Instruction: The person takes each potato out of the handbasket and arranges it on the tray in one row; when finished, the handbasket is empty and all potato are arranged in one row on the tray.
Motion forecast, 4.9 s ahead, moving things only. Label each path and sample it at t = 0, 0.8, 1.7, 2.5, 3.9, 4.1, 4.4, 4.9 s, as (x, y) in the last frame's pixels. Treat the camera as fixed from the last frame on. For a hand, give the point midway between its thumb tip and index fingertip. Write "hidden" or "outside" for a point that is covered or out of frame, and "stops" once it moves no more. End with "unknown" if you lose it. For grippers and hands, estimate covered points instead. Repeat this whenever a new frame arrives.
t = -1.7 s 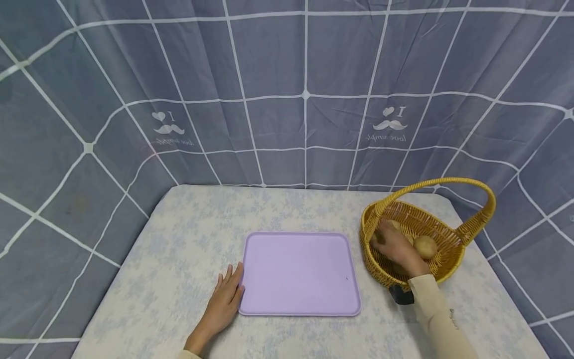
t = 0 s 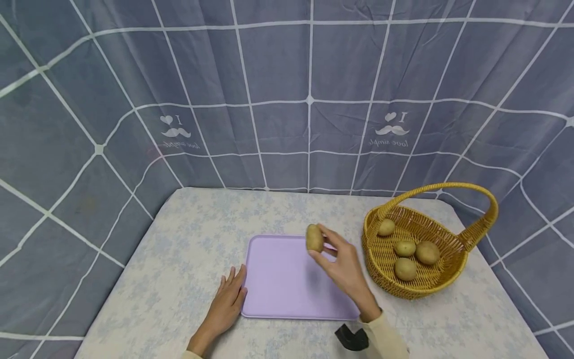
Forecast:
small brown potato: (314, 238) (257, 269) stops
oval yellow potato: (386, 227) (386, 227) (386, 227) (386, 227) (384, 228) (384, 228) (387, 226) (453, 223)
right hand: (311, 239) (251, 269) (258, 261) (414, 203) (379, 224) (379, 224) (384, 221) (455, 224)

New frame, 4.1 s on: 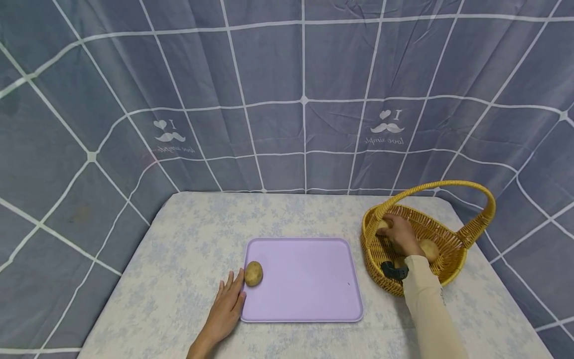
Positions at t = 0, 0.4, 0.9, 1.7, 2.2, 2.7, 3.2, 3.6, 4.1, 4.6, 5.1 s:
oval yellow potato: (382, 227) (385, 225) (451, 220) (291, 250) (272, 271) stops
right hand: (377, 224) (382, 221) (453, 222) (289, 251) (267, 270) (265, 273) (270, 267) (336, 231) (406, 204) (390, 230) (392, 245)

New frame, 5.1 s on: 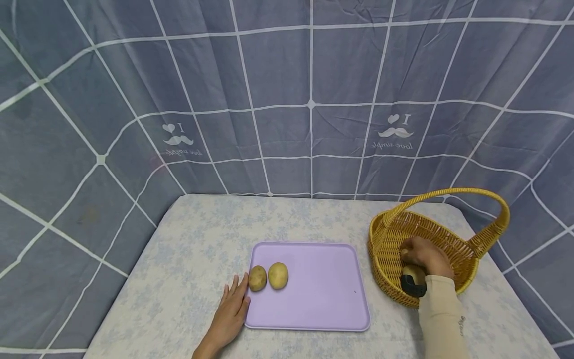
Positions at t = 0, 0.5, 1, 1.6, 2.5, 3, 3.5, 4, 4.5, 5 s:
small yellow potato: (406, 254) (421, 236) (402, 214) (299, 267) (297, 278) (300, 282) stops
right hand: (400, 252) (414, 229) (400, 215) (290, 266) (285, 275) (286, 274) (294, 269) (393, 232) (437, 217) (424, 246)

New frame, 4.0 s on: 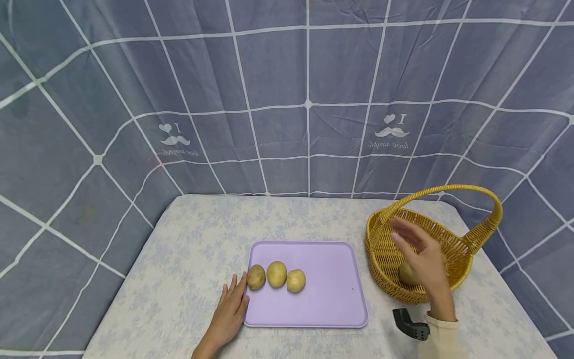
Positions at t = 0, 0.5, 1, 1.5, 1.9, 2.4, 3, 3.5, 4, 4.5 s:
large brown potato: (432, 256) (432, 256) (429, 252) (428, 246) (450, 216) (373, 228) (318, 273) (315, 279) stops
right hand: (390, 229) (433, 215) (420, 244) (425, 239) (452, 217) (375, 233) (311, 271) (306, 277) (306, 277) (354, 249)

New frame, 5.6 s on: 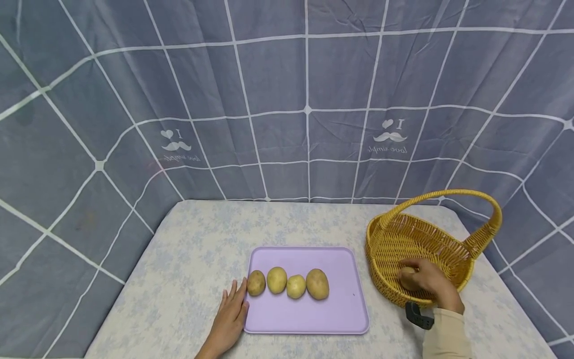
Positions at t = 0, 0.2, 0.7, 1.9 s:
round tan potato: (409, 277) (409, 276) (416, 241) (336, 283)
right hand: (397, 269) (399, 269) (410, 235) (325, 278)

